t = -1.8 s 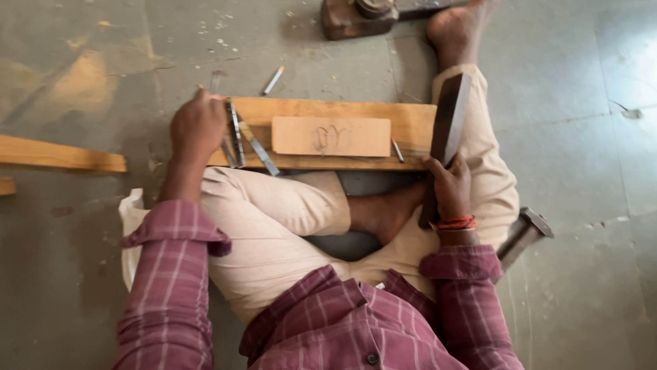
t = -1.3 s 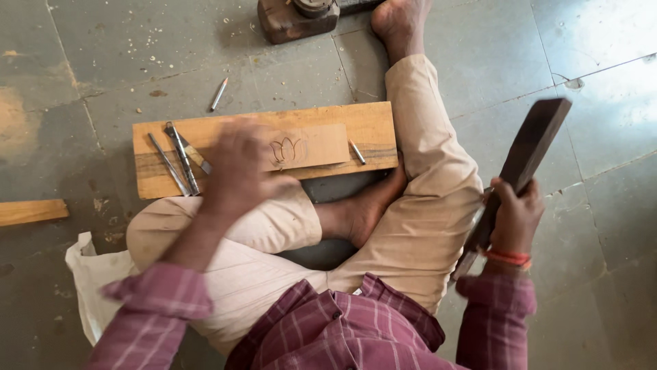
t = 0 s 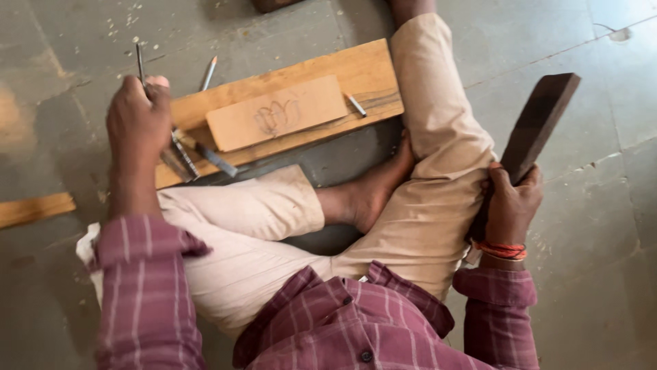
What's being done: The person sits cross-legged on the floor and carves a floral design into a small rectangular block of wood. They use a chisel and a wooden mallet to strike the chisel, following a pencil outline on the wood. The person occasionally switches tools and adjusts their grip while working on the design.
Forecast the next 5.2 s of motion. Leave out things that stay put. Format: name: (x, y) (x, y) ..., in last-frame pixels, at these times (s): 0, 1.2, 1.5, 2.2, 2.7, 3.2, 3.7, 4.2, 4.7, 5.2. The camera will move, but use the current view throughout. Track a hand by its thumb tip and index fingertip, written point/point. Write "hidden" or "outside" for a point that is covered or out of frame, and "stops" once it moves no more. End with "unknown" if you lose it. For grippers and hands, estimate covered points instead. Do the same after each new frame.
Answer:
dark wooden mallet bar: (524, 156) (503, 148) (383, 61) (293, 50) (213, 41) (150, 28) (233, 41) (356, 98) (356, 115) (376, 129)
slim steel carving chisel: (143, 80) (220, 96) (234, 88) (226, 95) (226, 102) (223, 103) (220, 102) (205, 96) stops
left hand: (163, 80)/(150, 94) (234, 99)/(229, 84) (244, 99)/(234, 90) (240, 100)/(230, 96) (237, 103)/(229, 99) (237, 104)/(228, 101) (235, 105)/(225, 100) (222, 97)/(211, 93) stops
right hand: (496, 165)/(507, 168) (480, 163)/(492, 164) (378, 122)/(395, 85) unknown

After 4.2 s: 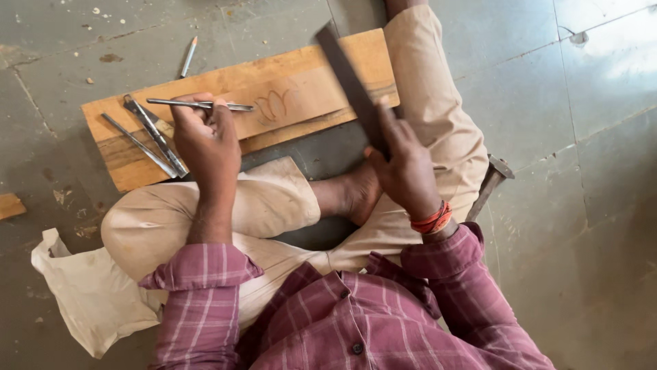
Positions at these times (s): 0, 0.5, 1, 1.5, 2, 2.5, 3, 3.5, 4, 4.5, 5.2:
dark wooden mallet bar: (368, 108) (368, 125) (385, 138) (423, 132) (413, 134) (404, 133) (399, 131) (385, 113) (358, 100) (365, 101) (389, 105)
slim steel carving chisel: (200, 104) (201, 99) (195, 102) (203, 109) (231, 105) (281, 82) (285, 82) (296, 92) (302, 94) (302, 96) (306, 103)
left hand: (220, 104)/(207, 100) (221, 101)/(209, 96) (216, 101)/(205, 95) (220, 106)/(210, 101) (246, 106)/(236, 92) (283, 99)/(288, 78) (285, 96)/(289, 86) (290, 106)/(292, 98) (313, 75)/(316, 77) (319, 74)/(319, 82) (324, 87)/(324, 85)
right hand: (367, 152)/(384, 98) (371, 164)/(385, 110) (388, 167)/(399, 120) (424, 169)/(423, 122) (416, 164)/(414, 120) (406, 165)/(409, 120) (394, 168)/(406, 120) (374, 158)/(401, 91) (365, 166)/(381, 102) (368, 159)/(383, 106) (375, 155)/(402, 114)

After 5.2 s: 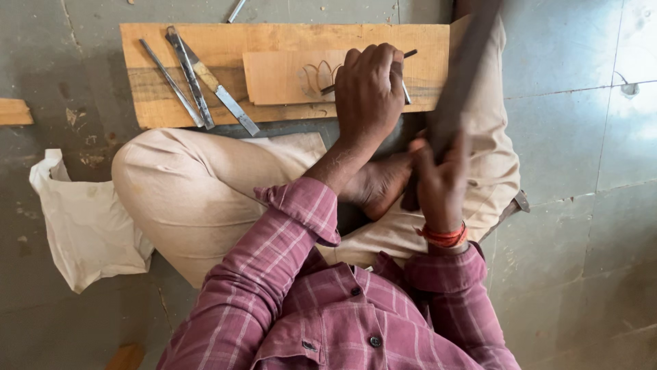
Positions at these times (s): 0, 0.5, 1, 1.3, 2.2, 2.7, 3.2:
dark wooden mallet bar: (454, 98) (435, 108) (473, 112) (446, 115) (425, 129) (445, 135) (464, 138)
slim steel carving chisel: (370, 72) (373, 75) (375, 78) (374, 81) (368, 95) (370, 96) (367, 108)
left hand: (395, 60)/(395, 58) (399, 62)/(398, 67) (402, 68)/(397, 75) (402, 72)/(400, 75) (399, 88)/(395, 98) (401, 93)/(392, 105) (393, 144)/(378, 141)
right hand: (423, 145)/(463, 110) (408, 158)/(447, 116) (421, 158)/(462, 123) (410, 161)/(457, 118) (397, 169)/(450, 137) (398, 171)/(449, 145) (421, 165)/(462, 143)

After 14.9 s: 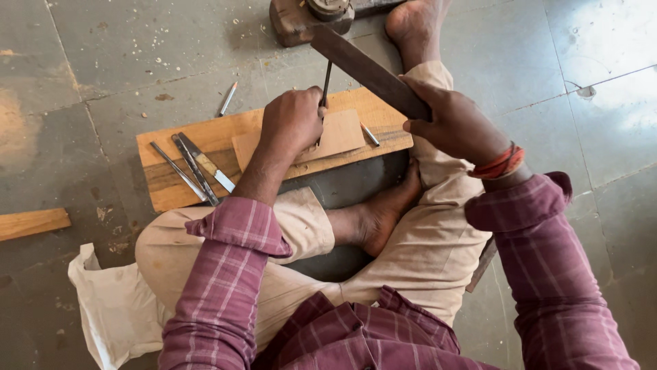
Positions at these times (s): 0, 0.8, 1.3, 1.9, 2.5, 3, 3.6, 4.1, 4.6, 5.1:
dark wooden mallet bar: (388, 85) (393, 95) (407, 90) (393, 116) (399, 120) (401, 109) (418, 124) (402, 128) (423, 118) (428, 127)
slim steel carving chisel: (323, 103) (327, 106) (330, 109) (333, 117) (337, 119) (336, 119) (338, 124) (339, 122) (341, 126) (342, 129)
left hand: (324, 110)/(317, 106) (326, 113)/(320, 108) (328, 118)/(325, 112) (331, 123)/(327, 118) (347, 100)/(348, 97) (347, 103)/(349, 102) (352, 107)/(352, 109) (350, 108)/(351, 109) (353, 109)/(353, 115) (354, 113)/(356, 117)
right hand: (409, 119)/(407, 67) (410, 132)/(414, 83) (417, 140)/(424, 92) (407, 160)/(418, 106) (410, 171)/(427, 119) (408, 163)/(421, 117) (406, 167)/(422, 134) (408, 173)/(418, 135) (412, 167)/(425, 128) (409, 173)/(421, 138)

